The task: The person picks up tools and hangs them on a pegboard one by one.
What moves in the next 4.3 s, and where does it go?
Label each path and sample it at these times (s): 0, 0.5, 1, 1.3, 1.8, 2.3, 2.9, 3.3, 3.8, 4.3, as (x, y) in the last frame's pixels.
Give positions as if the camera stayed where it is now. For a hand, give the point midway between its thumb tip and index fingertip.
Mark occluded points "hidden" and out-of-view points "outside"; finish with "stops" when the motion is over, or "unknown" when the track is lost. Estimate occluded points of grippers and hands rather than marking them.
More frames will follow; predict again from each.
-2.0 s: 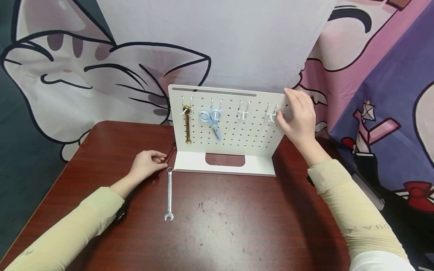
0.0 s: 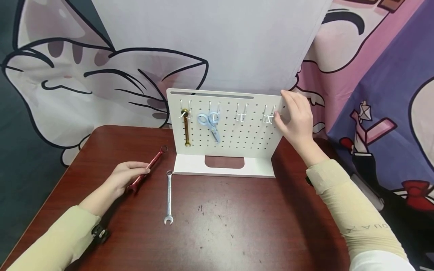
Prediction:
red combination wrench: (149, 168) (161, 172) (181, 169) (191, 166) (213, 159) (231, 149) (232, 141) (234, 139) (236, 135) (236, 134)
left hand: (150, 169) (160, 174) (178, 173) (189, 171) (212, 163) (230, 152) (232, 145) (233, 142) (235, 139) (236, 139)

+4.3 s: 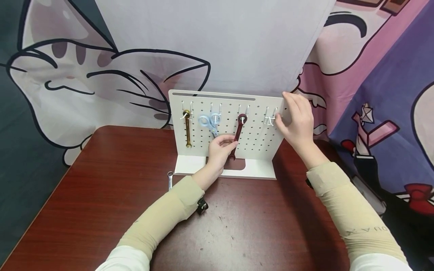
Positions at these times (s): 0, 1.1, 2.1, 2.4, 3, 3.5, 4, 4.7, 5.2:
silver combination wrench: (170, 185) (170, 185) (170, 185) (170, 185) (170, 185) (170, 185) (170, 185) (169, 196) (159, 195)
left hand: (237, 140) (229, 146) (200, 172) (188, 175) (167, 175) (164, 183) (166, 184) (170, 186) (162, 184)

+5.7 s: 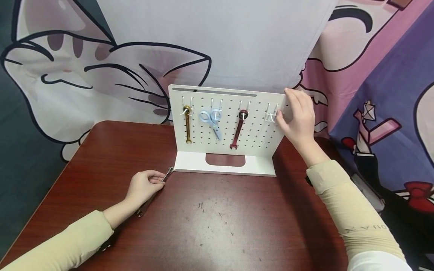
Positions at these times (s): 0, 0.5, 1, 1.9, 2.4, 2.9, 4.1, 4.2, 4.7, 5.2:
silver combination wrench: (156, 192) (160, 186) (178, 177) (205, 168) (224, 161) (241, 152) (266, 141) (266, 141) (264, 137) (264, 133)
left hand: (162, 182) (166, 178) (180, 169) (206, 160) (225, 154) (243, 145) (270, 133) (270, 133) (267, 128) (266, 127)

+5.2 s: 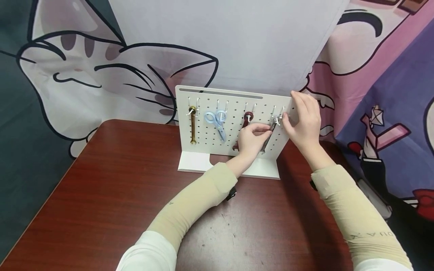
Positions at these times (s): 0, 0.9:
left hand: (271, 129) (249, 142)

